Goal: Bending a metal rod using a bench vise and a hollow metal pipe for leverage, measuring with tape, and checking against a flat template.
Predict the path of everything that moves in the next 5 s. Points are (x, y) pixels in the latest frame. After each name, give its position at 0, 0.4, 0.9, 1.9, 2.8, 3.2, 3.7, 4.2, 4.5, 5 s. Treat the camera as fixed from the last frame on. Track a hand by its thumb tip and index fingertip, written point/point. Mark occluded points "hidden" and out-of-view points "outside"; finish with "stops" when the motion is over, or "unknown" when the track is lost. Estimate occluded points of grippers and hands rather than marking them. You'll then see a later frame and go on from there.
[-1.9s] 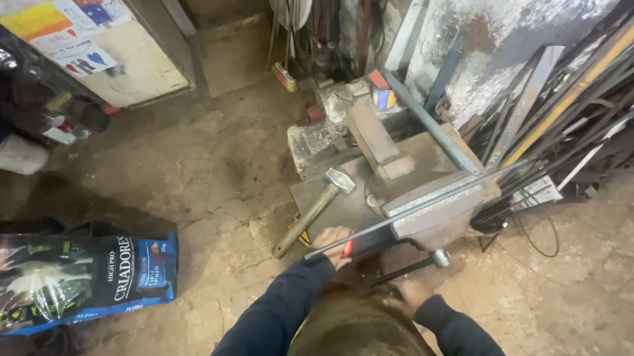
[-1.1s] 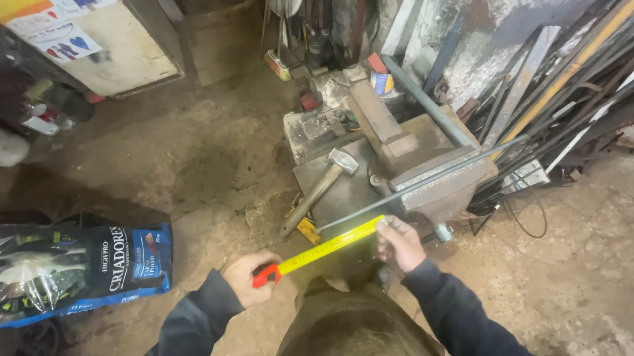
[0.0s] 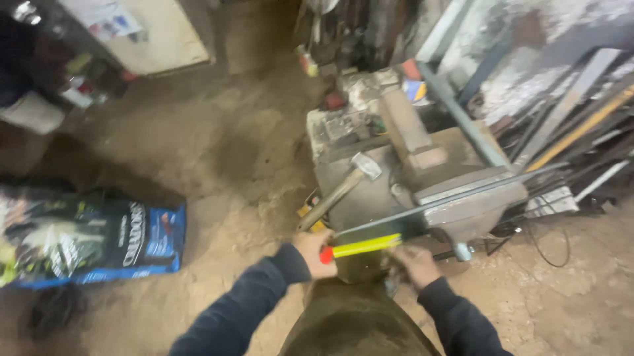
thin metal rod: (448, 200) (448, 200) (463, 186) (475, 200) (484, 188) stops
red tape measure: (326, 254) (375, 226) hidden hidden (394, 287) (311, 265) (333, 238) (327, 231) (351, 241) (386, 213)
steel vise handle: (440, 256) (440, 256) (496, 240) (446, 261) (514, 247) (514, 247) (514, 247) (514, 247) (514, 247) (454, 245)
left hand: (334, 265)/(336, 243) (379, 240)/(384, 228) (418, 207)/(410, 206) (423, 222)/(413, 220) (387, 297)/(395, 257) (304, 277)/(316, 260) (336, 248)/(340, 237) (332, 241)/(337, 228) (353, 254)/(352, 235) (424, 245)/(413, 246)
right hand: (392, 249)/(387, 252) (398, 293)/(405, 287) (396, 255)/(394, 260) (393, 291)/(394, 272) (398, 291)/(398, 288) (428, 229)/(428, 223) (441, 216)/(433, 221) (436, 212)/(429, 217) (407, 239)/(403, 238) (411, 275)/(420, 264)

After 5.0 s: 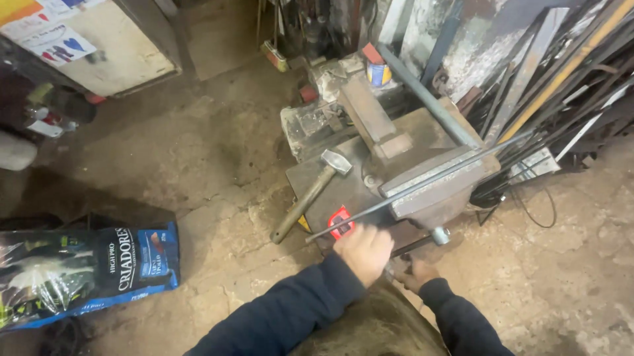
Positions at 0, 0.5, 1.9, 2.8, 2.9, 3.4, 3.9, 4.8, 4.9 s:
red tape measure: (341, 222) (341, 222) (341, 222) (314, 311) (281, 307) (259, 290) (237, 284) (312, 245) (329, 229)
steel vise handle: (409, 247) (409, 252) (407, 255) (427, 256) (427, 256) (427, 256) (427, 256) (400, 249) (403, 253)
left hand: (392, 247)/(381, 249) (374, 217)/(374, 213) (376, 267)/(373, 263) (324, 309)/(338, 286) (294, 300)/(308, 286) (281, 274)/(295, 265) (278, 268)/(289, 251) (348, 240)/(336, 219) (359, 230)/(352, 211)
right hand: (393, 276)/(402, 265) (378, 258)/(379, 264) (392, 288)/(392, 273) (369, 280)/(372, 279) (389, 250)/(388, 246) (404, 224)/(396, 233) (395, 206)/(390, 215) (385, 260)/(381, 246) (376, 267)/(376, 259)

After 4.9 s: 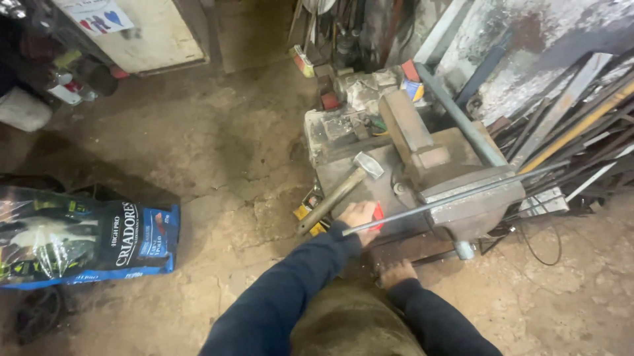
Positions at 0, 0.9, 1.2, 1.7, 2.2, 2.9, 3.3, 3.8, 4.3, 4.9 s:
thin metal rod: (456, 197) (456, 197) (456, 197) (456, 197) (456, 197) (456, 197) (456, 197) (456, 197) (430, 95) (431, 104)
red tape measure: (375, 217) (400, 131) stops
hollow grey metal pipe: (460, 117) (494, 11) (455, 16) (497, 189) outside (313, 242) (350, 196) (350, 170) (333, 219) (327, 217)
steel vise handle: (422, 261) (442, 181) stops
left hand: (378, 233)/(375, 213) (288, 227)/(279, 214) (317, 240)/(310, 230) (328, 260)/(321, 253) (421, 322)/(424, 273) unknown
right hand: (383, 276)/(384, 268) (511, 77)/(521, 71) (452, 83)/(471, 72) (471, 252)/(477, 252) (477, 294)/(477, 285) (325, 226)/(315, 226) (329, 235)/(332, 212) (323, 190)/(327, 190) (338, 260)/(342, 256) (321, 273)/(322, 271)

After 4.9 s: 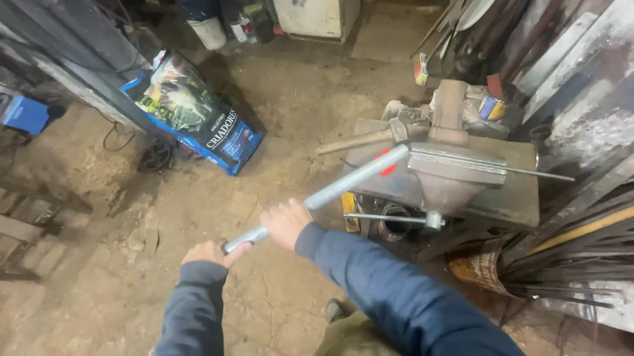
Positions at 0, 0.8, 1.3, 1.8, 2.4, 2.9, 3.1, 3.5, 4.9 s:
thin metal rod: (441, 155) (411, 144) (507, 197) (507, 197) (507, 197) (507, 197) (507, 197) (507, 197) (517, 266)
hollow grey metal pipe: (317, 200) (306, 214) (315, 239) (371, 302) (394, 305) (494, 294) (535, 293) (595, 247) (604, 228)
steel vise handle: (388, 218) (388, 218) (388, 218) (388, 218) (388, 218) (388, 218) (388, 218) (388, 218) outside
left hand: (249, 245)/(228, 251) (257, 286)/(228, 303) (266, 335)/(238, 355) unknown
right hand: (271, 224)/(274, 225) (268, 253)/(272, 253) (286, 286)/(286, 282) (334, 325)/(336, 322) (365, 321)/(367, 321) (476, 347)/(488, 329) outside (545, 320)/(574, 311) outside

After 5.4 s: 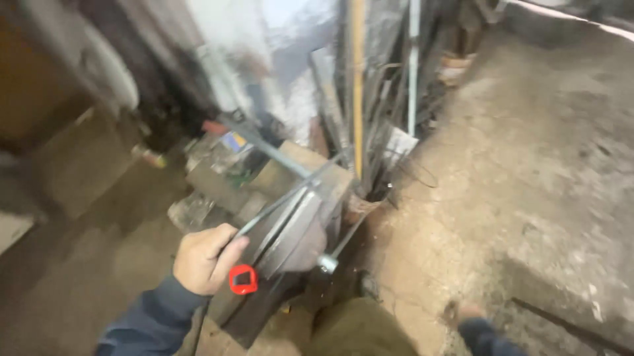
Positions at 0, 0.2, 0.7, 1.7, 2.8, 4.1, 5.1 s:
thin metal rod: (263, 213) (336, 214) (491, 353) outside outside outside outside
left hand: (245, 241)/(232, 247) (324, 243)/(309, 228) (463, 327)/(460, 303) outside outside outside outside
right hand: (439, 315)/(448, 312) (424, 354)/(445, 332) outside outside outside outside outside

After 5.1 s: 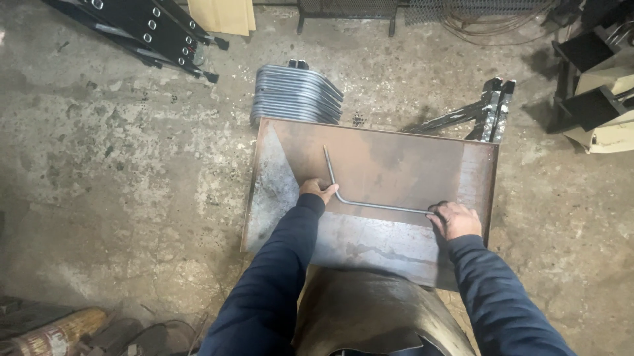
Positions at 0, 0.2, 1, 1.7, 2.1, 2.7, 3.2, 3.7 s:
thin metal rod: (368, 205) (368, 204) (368, 202) (362, 207) (313, 265) outside outside outside
left hand: (336, 187)/(327, 188) (324, 187)/(317, 188) (314, 209)/(301, 200) (307, 259)/(298, 257) outside outside outside outside
right hand: (429, 217)/(433, 212) (429, 216)/(431, 211) (426, 214)/(430, 209) (408, 216)/(420, 210) (369, 253)/(372, 241) outside outside outside

